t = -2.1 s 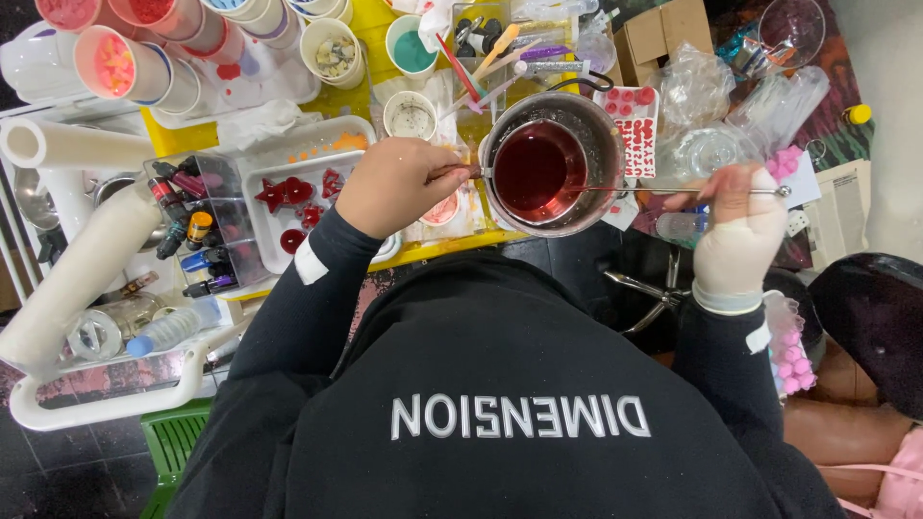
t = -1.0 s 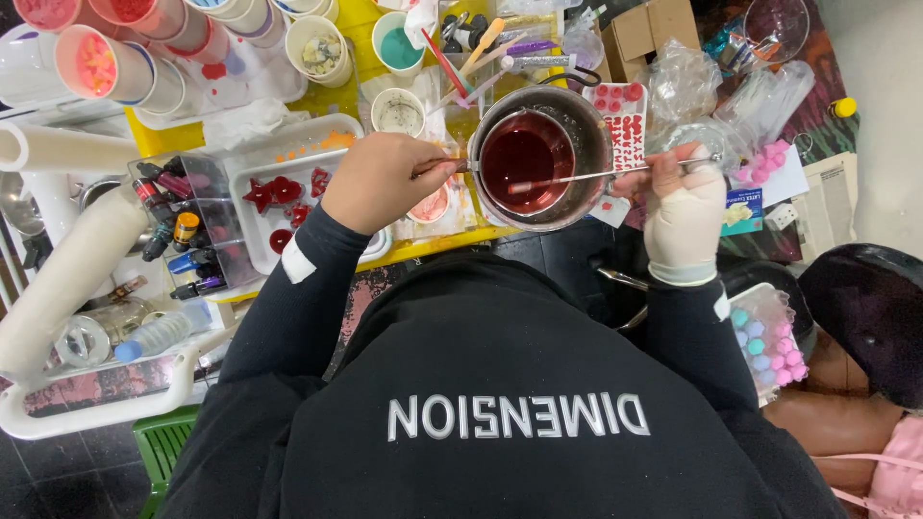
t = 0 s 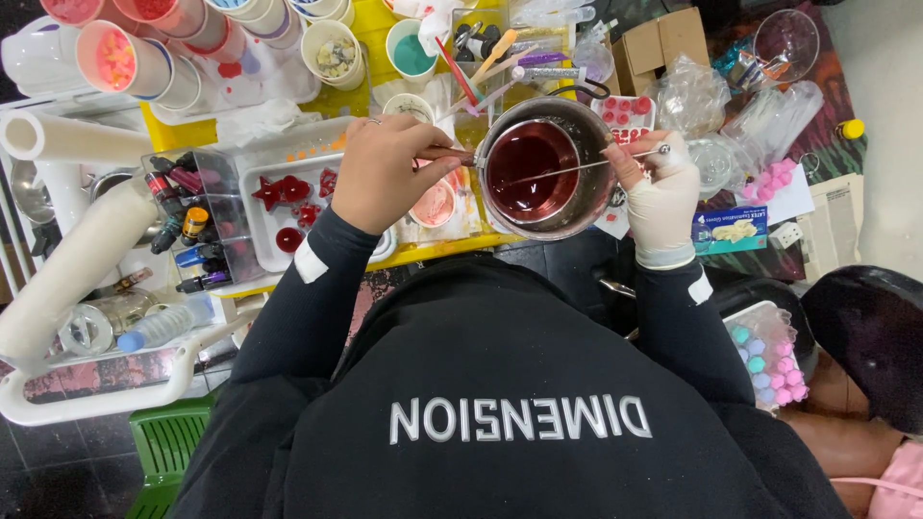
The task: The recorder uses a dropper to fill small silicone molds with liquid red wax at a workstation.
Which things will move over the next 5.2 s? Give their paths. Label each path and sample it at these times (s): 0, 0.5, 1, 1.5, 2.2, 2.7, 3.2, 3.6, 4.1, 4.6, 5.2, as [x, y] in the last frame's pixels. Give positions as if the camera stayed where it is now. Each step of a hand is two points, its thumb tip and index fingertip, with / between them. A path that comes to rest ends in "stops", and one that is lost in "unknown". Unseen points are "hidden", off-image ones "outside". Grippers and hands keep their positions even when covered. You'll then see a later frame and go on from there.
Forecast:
thin metal stirring rod: [584, 166] [580, 183] [576, 171] [577, 159] [575, 143] [571, 148] [568, 147] [562, 140] stops
teal and red snowflake mold: hidden hidden hidden hidden hidden hidden hidden hidden [362, 234] [359, 236] [322, 253]
left hand: [456, 164]/[444, 153] [462, 165]/[446, 138] [462, 154]/[454, 128] [458, 153]/[452, 115] [442, 191]/[429, 144] [439, 164]/[418, 116] [433, 167]/[399, 112] [376, 195]/[337, 151] [352, 256]/[334, 234] [366, 258]/[342, 242] [334, 272]/[302, 246]
right hand: [610, 152]/[621, 154] [640, 177]/[644, 169] [653, 164]/[646, 151] [663, 139]/[645, 127] [648, 111]/[626, 110] [635, 112]/[616, 118] [637, 113]/[614, 113] [660, 134]/[658, 119] [577, 188]/[583, 185] [482, 231]/[479, 221] [388, 294]/[365, 225]

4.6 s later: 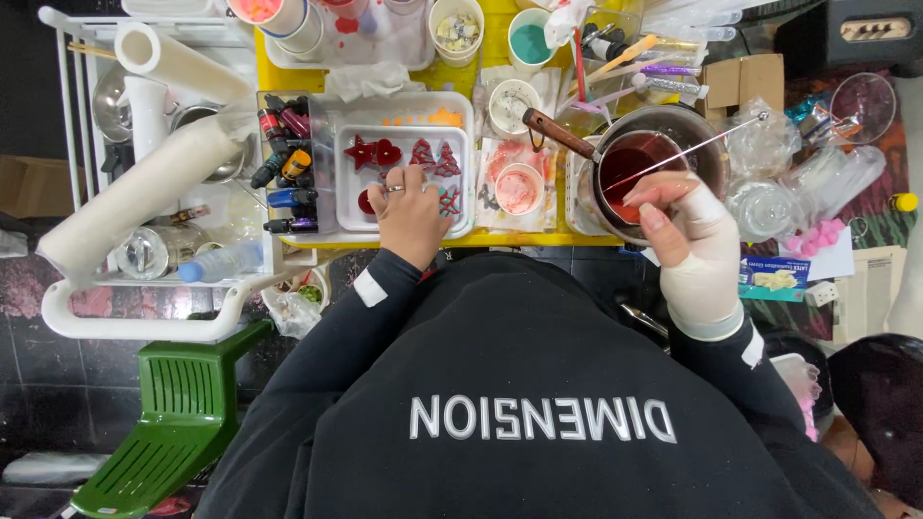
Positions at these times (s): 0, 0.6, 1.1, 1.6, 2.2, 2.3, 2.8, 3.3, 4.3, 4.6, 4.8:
teal and red snowflake mold: [448, 202] [441, 208] [471, 225] [494, 210] [490, 217] [491, 217] [490, 220] [482, 216] [451, 199] [448, 188] [443, 189]
small red-filled silicone mold: hidden hidden hidden [405, 217] [413, 217] [414, 218] [413, 200] [416, 191] [392, 201] stops
left hand: [449, 226]/[431, 205] [444, 229]/[424, 196] [473, 251]/[450, 217] [409, 231]/[386, 227] [399, 212]/[406, 209] [403, 208]/[405, 208] [406, 208]/[405, 205] [416, 203]/[408, 196] [397, 211]/[390, 195] [391, 210]/[383, 197] [388, 211]/[379, 195]
right hand: [644, 213]/[641, 203] [504, 261]/[500, 187] [479, 223]/[454, 195] [496, 250]/[482, 190] [495, 251]/[476, 196] [496, 252]/[475, 197] [493, 256]/[474, 201] [479, 249]/[466, 199] [442, 226]/[445, 187] [440, 212]/[443, 173] [439, 215]/[437, 174]

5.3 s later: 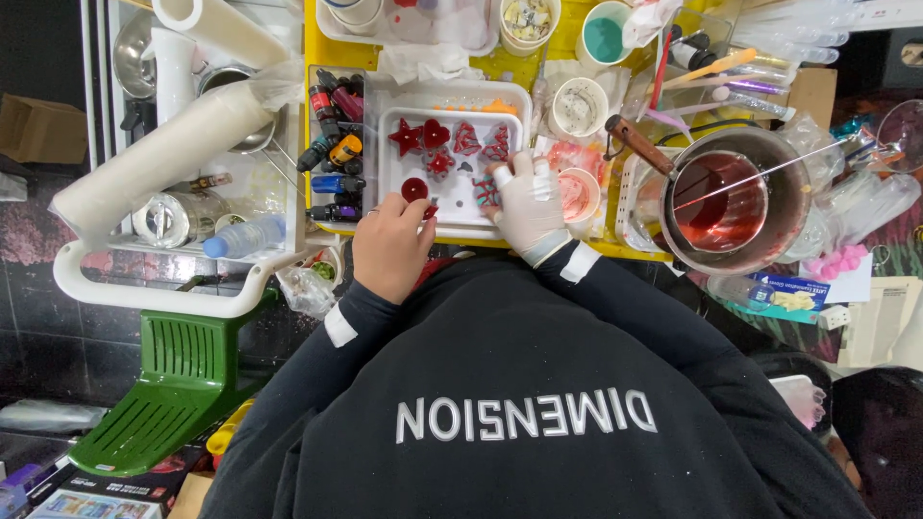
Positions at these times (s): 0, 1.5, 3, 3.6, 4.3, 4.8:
small red-filled silicone mold: [430, 212] [432, 212] [432, 211] [429, 211] [453, 206] [455, 205]
left hand: [433, 222]/[427, 203] [436, 224]/[430, 204] [436, 222]/[430, 203] [433, 223]/[428, 202] [457, 220]/[452, 199] [459, 221]/[455, 199]
right hand: [485, 212]/[490, 171] [462, 211]/[462, 194] [472, 210]/[470, 194] [469, 195]/[487, 195] [748, 248]/[760, 247] [712, 234]/[708, 228]

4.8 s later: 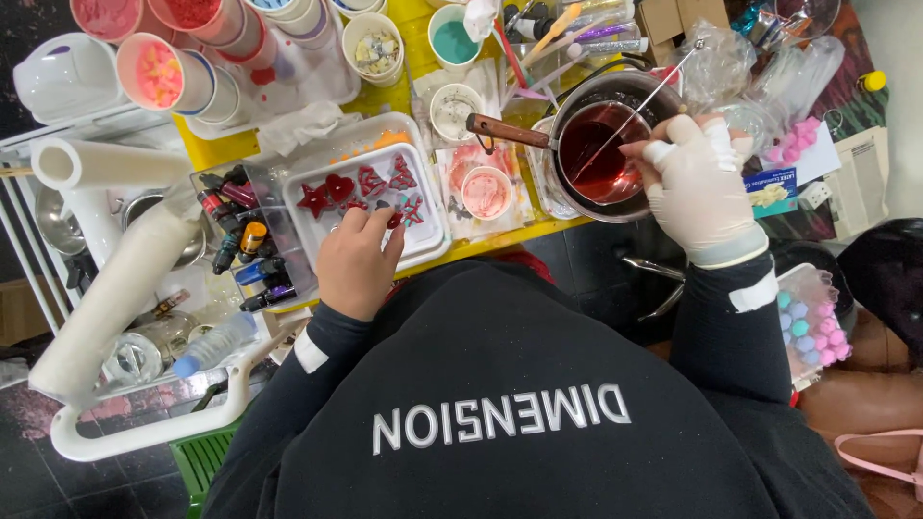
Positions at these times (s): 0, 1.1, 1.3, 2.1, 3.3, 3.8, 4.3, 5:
teal and red snowflake mold: [408, 211] [422, 199] [415, 212] [370, 224] stops
small red-filled silicone mold: [394, 219] [361, 232] [360, 232] [356, 233] [359, 231] stops
left hand: [402, 232]/[391, 213] [368, 241]/[352, 224] [366, 240]/[350, 222] [365, 241]/[349, 223] [368, 239]/[354, 222] stops
right hand: [640, 165]/[633, 162] [442, 227]/[443, 177] [431, 231]/[442, 190] [423, 208]/[413, 182] [403, 202]/[421, 201] [403, 197]/[420, 200] [403, 195]/[412, 189] [411, 203]/[402, 179]

